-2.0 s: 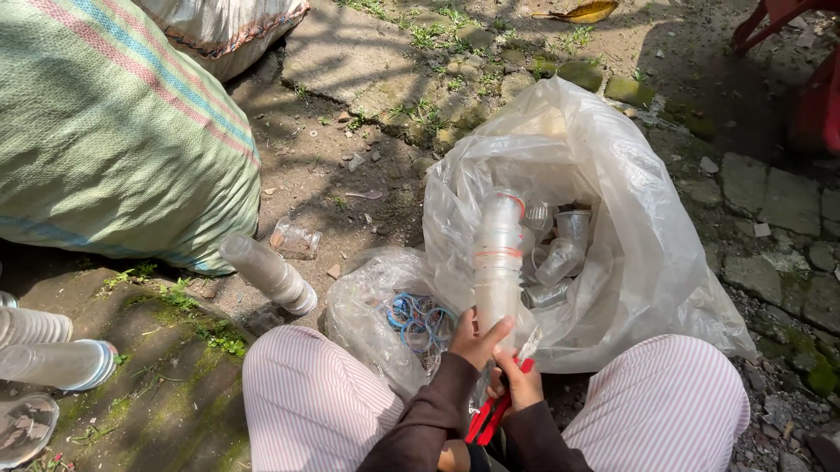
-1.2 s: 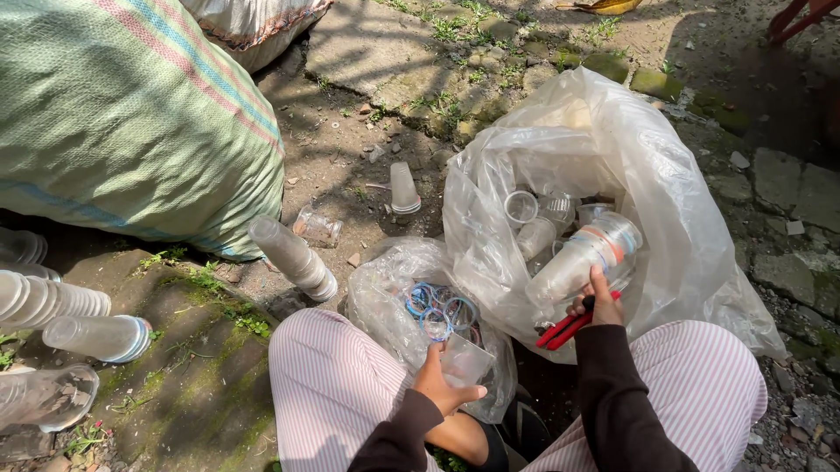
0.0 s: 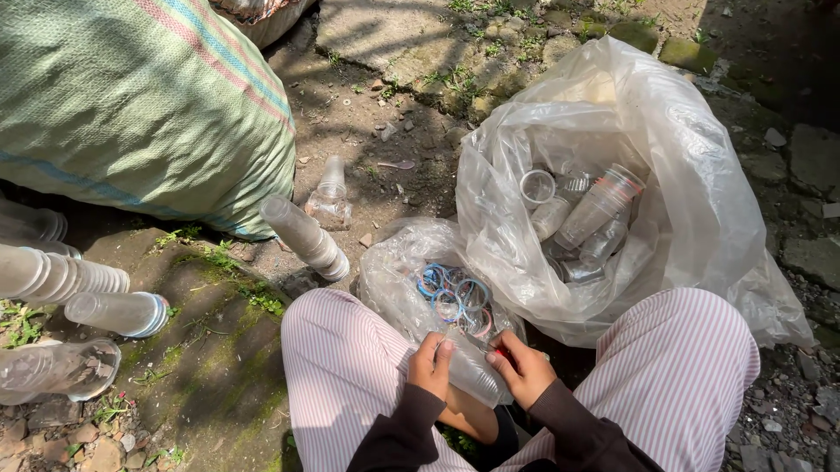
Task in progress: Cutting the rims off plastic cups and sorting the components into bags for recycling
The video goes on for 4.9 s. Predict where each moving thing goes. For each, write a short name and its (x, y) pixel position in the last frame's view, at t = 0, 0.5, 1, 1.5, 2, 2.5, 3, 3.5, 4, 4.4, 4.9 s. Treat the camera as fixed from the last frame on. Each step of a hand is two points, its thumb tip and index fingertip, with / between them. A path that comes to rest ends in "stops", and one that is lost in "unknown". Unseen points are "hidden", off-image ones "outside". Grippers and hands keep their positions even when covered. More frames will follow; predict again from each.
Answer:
red utility knife: (503, 354) (529, 371) (528, 387) (522, 393) (543, 369) (539, 386) (546, 373) (535, 391) (498, 351) (497, 362) (495, 378)
clear plastic cup with white rim: (470, 370) (468, 378) (462, 374) (459, 374) (464, 378) (458, 370) (462, 380) (457, 364) (463, 344) stops
left hand: (449, 347)/(451, 346) (445, 345)/(445, 348) (443, 358)/(444, 352) (445, 352)/(443, 351) (445, 350)/(441, 351) (447, 349)/(444, 349) (445, 350)/(442, 351) (448, 352)/(449, 348) (463, 365)/(464, 356) (463, 363)/(464, 360) (469, 366)/(468, 366)
right hand: (492, 360)/(495, 353) (486, 365)/(495, 355) (477, 365)/(489, 357) (472, 364)/(485, 367) (478, 359)/(484, 351) (469, 357)/(481, 354) (476, 354)/(484, 353) (473, 359)/(480, 361) (497, 341)/(487, 349) (488, 360)/(489, 369) (493, 358)/(483, 388)

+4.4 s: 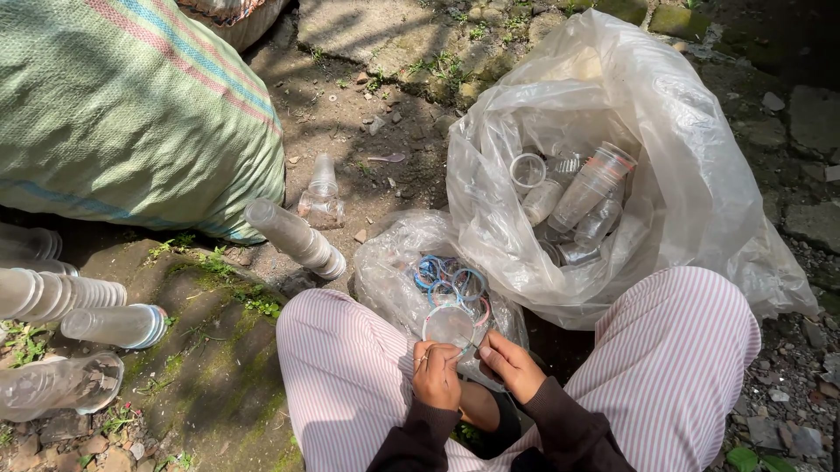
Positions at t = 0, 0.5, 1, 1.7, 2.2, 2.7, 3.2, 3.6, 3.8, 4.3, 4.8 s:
red utility knife: (493, 354) (491, 370) (513, 362) (544, 354) (487, 343) (506, 357) (489, 356) (488, 354) (494, 357) (491, 356) (499, 356)
clear plastic cup with white rim: (455, 338) (457, 336) (452, 332) (454, 339) (459, 359) (452, 366) (445, 367) (450, 367) (454, 371) (452, 371) (435, 365)
left hand: (459, 357)/(458, 354) (464, 360)/(463, 360) (454, 357)/(458, 358) (463, 357)/(464, 353) (476, 380)/(449, 324) (470, 374)/(459, 338) (461, 380)/(456, 351) (461, 385)/(454, 349) (467, 392)/(461, 358) (466, 394)/(462, 363) (454, 394)/(453, 352)
right hand: (485, 353)/(486, 362) (487, 351)/(479, 381) (482, 365)/(480, 352) (482, 348)/(487, 326) (487, 350)/(475, 325) (485, 359)/(481, 341) (484, 361)/(475, 353) (486, 361)/(478, 357) (488, 365)/(479, 358) (489, 361)/(480, 359) (501, 360)/(491, 360)

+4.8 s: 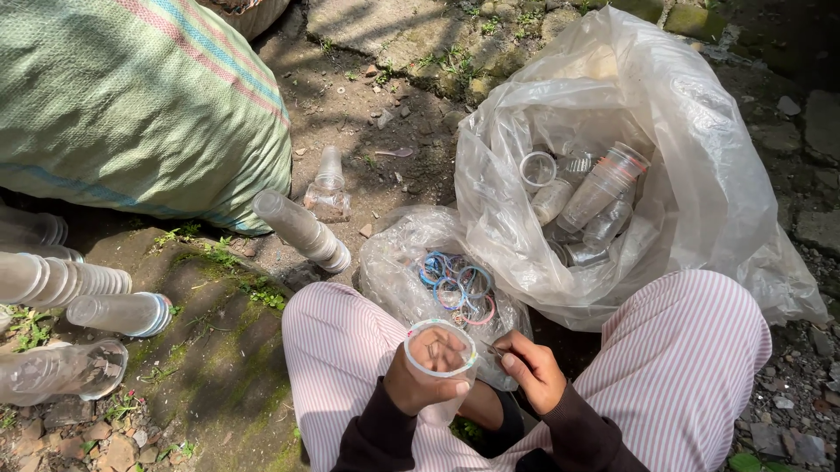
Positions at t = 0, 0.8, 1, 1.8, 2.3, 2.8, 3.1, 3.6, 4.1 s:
red utility knife: (504, 355) (524, 363) (522, 363) (518, 367) (500, 315) (483, 331) (514, 355) (491, 343) (518, 354)
clear plastic cup with white rim: (440, 363) (459, 373) (460, 374) (479, 391) (462, 327) (452, 326) (453, 329) stops
left hand: (458, 393)/(458, 350) (472, 404)/(472, 358) (473, 406)/(470, 360) (489, 425)/(492, 392) (442, 339)/(427, 302) (461, 337)/(463, 329) (462, 335)/(466, 336) (460, 342)/(465, 337) (457, 346)/(463, 344)
right hand: (506, 360)/(496, 359) (501, 368)/(492, 352) (501, 371)/(491, 357) (496, 376)/(479, 346) (507, 335)/(495, 308) (482, 347)/(479, 311) (483, 345)/(497, 330) (483, 348)/(486, 335) (479, 349)/(489, 334)

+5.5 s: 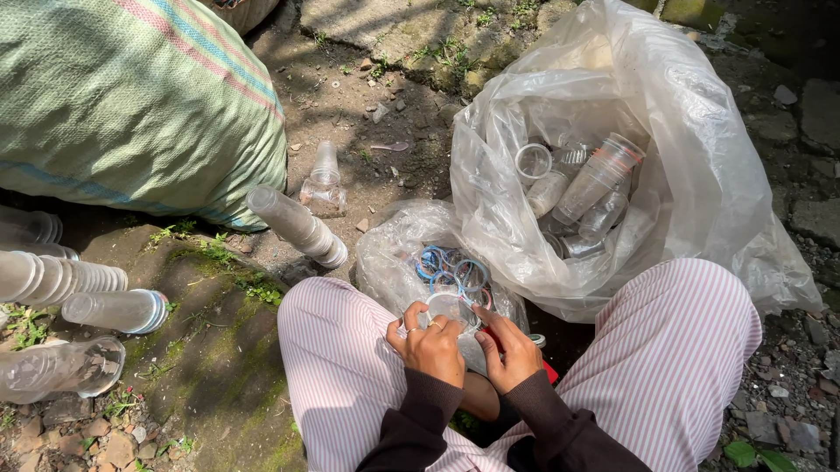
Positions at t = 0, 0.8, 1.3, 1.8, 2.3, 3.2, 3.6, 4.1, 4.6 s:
red utility knife: (509, 350) (481, 337) (521, 349) (520, 353) (508, 356) (517, 352) (523, 358) (509, 358) (516, 350)
clear plastic cup with white rim: (454, 324) (445, 331) (448, 332) (446, 333) (446, 334) (446, 337) (448, 344) (446, 333) (450, 337)
left hand: (451, 336)/(460, 327) (465, 340)/(457, 329) (449, 345)/(461, 339) (444, 347)/(453, 345) (459, 346)/(465, 342) (443, 353)/(454, 343) (444, 360)/(453, 358) (466, 347)/(467, 343) (450, 360)/(464, 353)
right hand: (480, 336)/(477, 308) (474, 344)/(469, 319) (483, 339)/(493, 327) (475, 346)/(465, 319) (476, 346)/(484, 316) (481, 347)/(492, 330) (479, 352)/(462, 320) (476, 349)/(488, 329) (480, 350)/(484, 321)

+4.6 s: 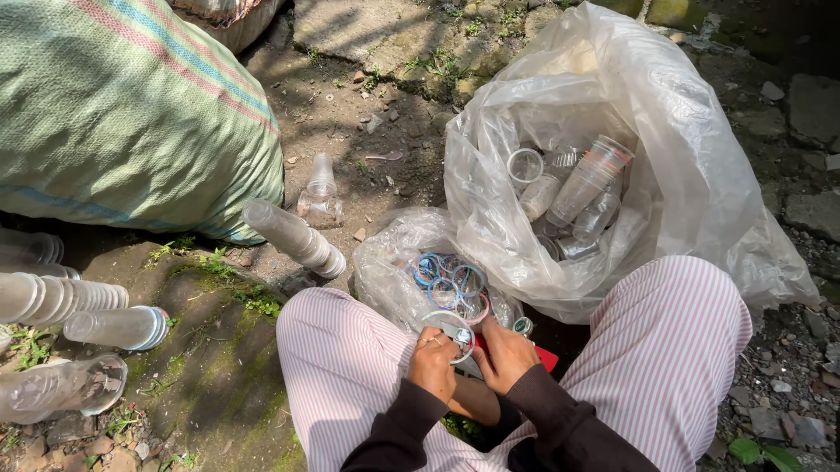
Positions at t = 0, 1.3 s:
red utility knife: (512, 350) (509, 318)
clear plastic cup with white rim: (446, 340) (426, 375)
left hand: (446, 362)/(461, 355) (422, 365)/(435, 361)
right hand: (476, 351)/(480, 323) (495, 324)/(496, 295)

